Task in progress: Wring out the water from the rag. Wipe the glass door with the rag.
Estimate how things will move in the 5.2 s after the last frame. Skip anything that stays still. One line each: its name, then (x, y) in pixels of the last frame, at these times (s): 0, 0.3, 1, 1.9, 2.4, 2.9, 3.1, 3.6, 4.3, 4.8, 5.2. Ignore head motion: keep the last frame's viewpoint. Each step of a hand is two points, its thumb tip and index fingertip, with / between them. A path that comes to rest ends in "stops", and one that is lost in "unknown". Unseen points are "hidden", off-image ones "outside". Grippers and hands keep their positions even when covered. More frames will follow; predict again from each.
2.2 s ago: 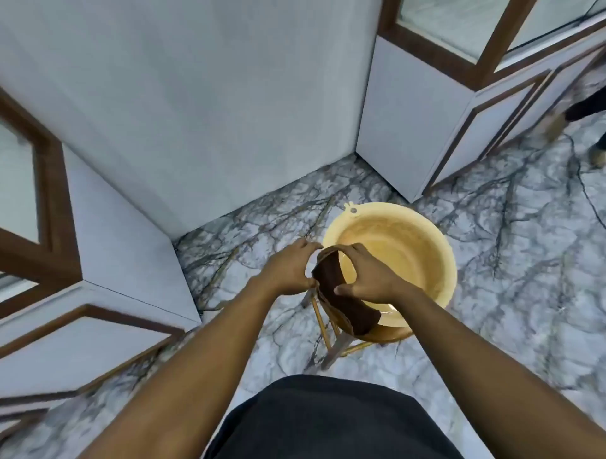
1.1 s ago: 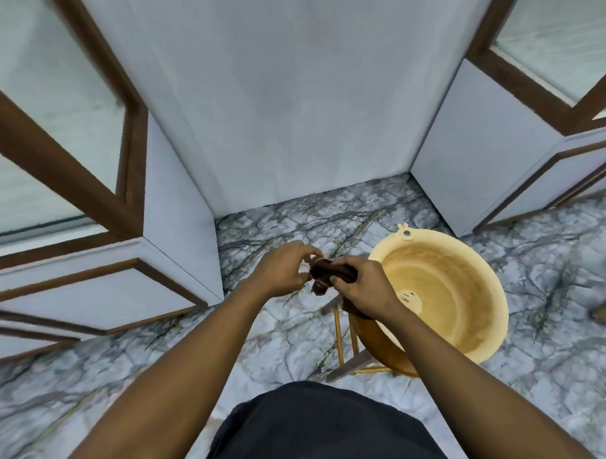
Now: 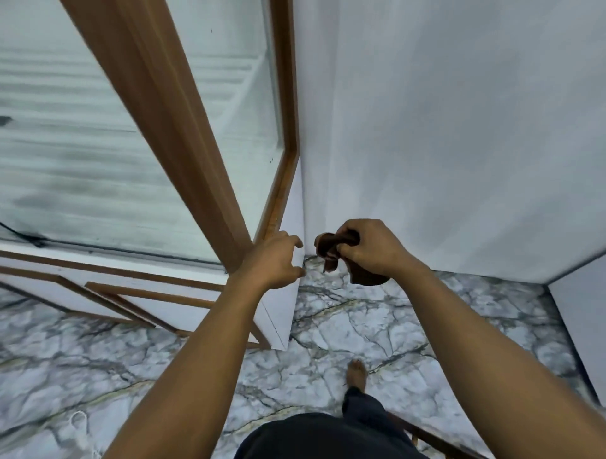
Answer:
dark brown rag: (350, 257) (356, 204) (311, 145) (290, 152) (277, 68) outside outside outside outside outside outside
left hand: (306, 268)/(302, 240) (320, 223)/(310, 199) (298, 153)/(291, 153) (296, 149)/(259, 133) (289, 58)/(240, 33) outside outside outside outside outside outside
right hand: (341, 246)/(337, 239) (349, 198)/(345, 194) (296, 145)/(293, 141) (284, 145)/(262, 133) (277, 57)/(243, 26) outside outside outside outside outside outside

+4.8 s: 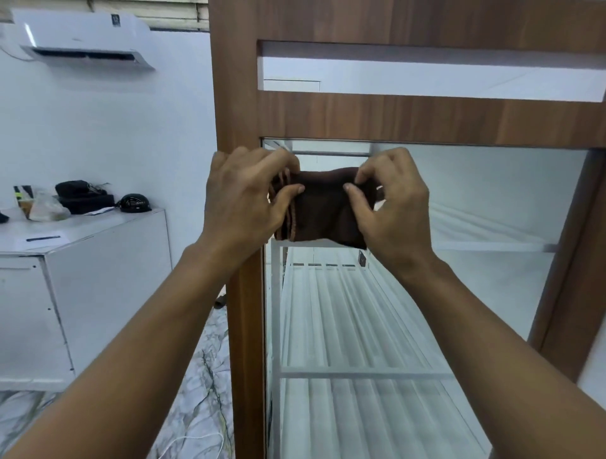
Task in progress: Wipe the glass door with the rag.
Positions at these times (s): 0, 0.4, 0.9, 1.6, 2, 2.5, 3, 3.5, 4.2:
dark brown rag: (323, 206) (313, 198) (314, 188) (392, 223) (345, 237) (383, 231) (396, 219) (364, 247) (338, 371)
left hand: (302, 184)/(291, 170) (290, 166)/(282, 158) (280, 161)/(279, 154) (271, 212)/(260, 168) (277, 231)/(266, 186) (278, 240)/(264, 196) (271, 259)/(255, 217) (273, 300)/(252, 253) (275, 379)/(255, 329)
right hand: (353, 182)/(359, 180) (330, 186)/(315, 169) (296, 208)/(297, 155) (354, 241)/(379, 191) (322, 262)/(323, 207) (341, 250)/(356, 203) (359, 230)/(380, 186) (327, 260)/(347, 215) (318, 380)/(317, 349)

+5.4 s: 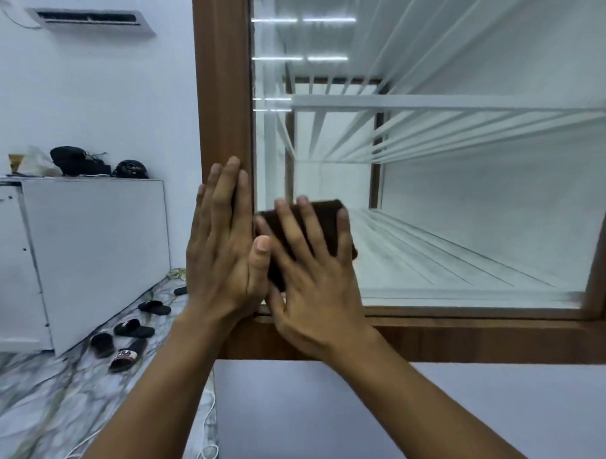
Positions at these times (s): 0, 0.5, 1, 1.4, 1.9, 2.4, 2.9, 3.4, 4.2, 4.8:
dark brown rag: (305, 241) (320, 223) (323, 136) outside outside outside outside outside outside (473, 253)
left hand: (262, 223)/(238, 167) (272, 218)/(245, 160) (276, 170)/(254, 111) outside outside outside outside outside (475, 35)/outside (430, 215)/(415, 160)
right hand: (268, 275)/(265, 213) (284, 253)/(283, 196) (285, 164)/(285, 99) outside outside outside outside outside outside (441, 277)/(447, 224)

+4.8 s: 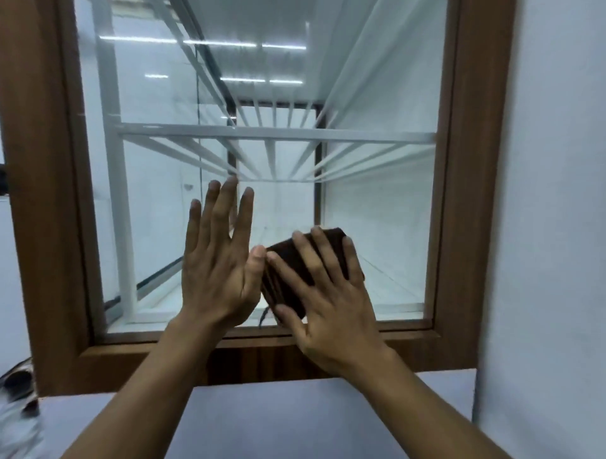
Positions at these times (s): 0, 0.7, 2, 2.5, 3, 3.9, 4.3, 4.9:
dark brown rag: (309, 272) (378, 248) outside outside outside outside outside outside
left hand: (257, 237)/(244, 185) (250, 272)/(236, 218) outside outside outside outside outside outside
right hand: (283, 296)/(282, 245) (342, 263)/(365, 212) outside outside outside outside outside outside

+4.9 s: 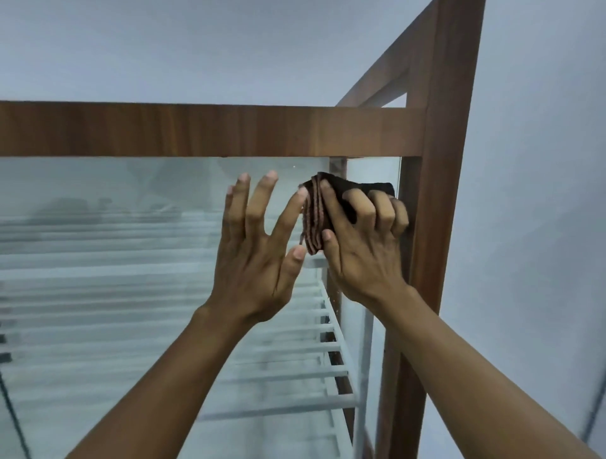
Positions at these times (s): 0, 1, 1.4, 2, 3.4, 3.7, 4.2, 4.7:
dark brown rag: (348, 211) (355, 201) (352, 236) (293, 297) (302, 441) (279, 455) outside outside
left hand: (300, 233)/(296, 186) (245, 225)/(228, 178) (236, 259)/(215, 211) (240, 313)/(219, 261) (260, 443)/(244, 404) (253, 458)/(240, 419) outside/(239, 457) outside
right hand: (327, 221)/(333, 178) (318, 209)/(344, 165) (309, 241)/(336, 201) (264, 310)/(271, 271) (277, 457)/(280, 425) outside/(249, 446) outside outside

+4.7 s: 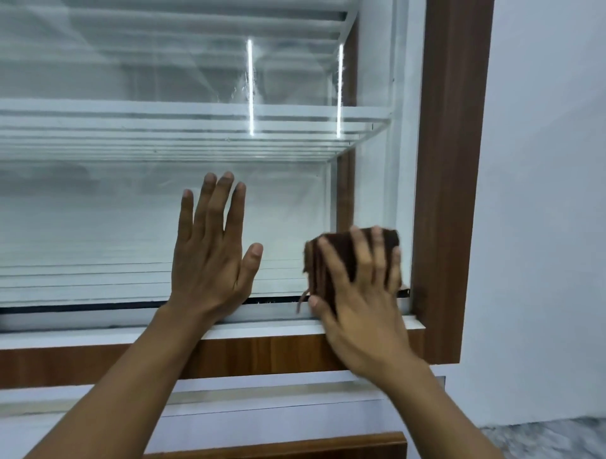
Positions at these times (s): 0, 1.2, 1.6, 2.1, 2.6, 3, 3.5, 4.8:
dark brown rag: (352, 270) (370, 268) (337, 129) outside outside outside outside (179, 178)
left hand: (257, 233)/(237, 181) (248, 238)/(239, 186) (220, 123)/(216, 73) outside outside outside outside (92, 195)/(77, 129)
right hand: (314, 288)/(329, 232) (328, 280)/(351, 224) (293, 153)/(316, 92) outside outside outside outside (137, 201)/(145, 141)

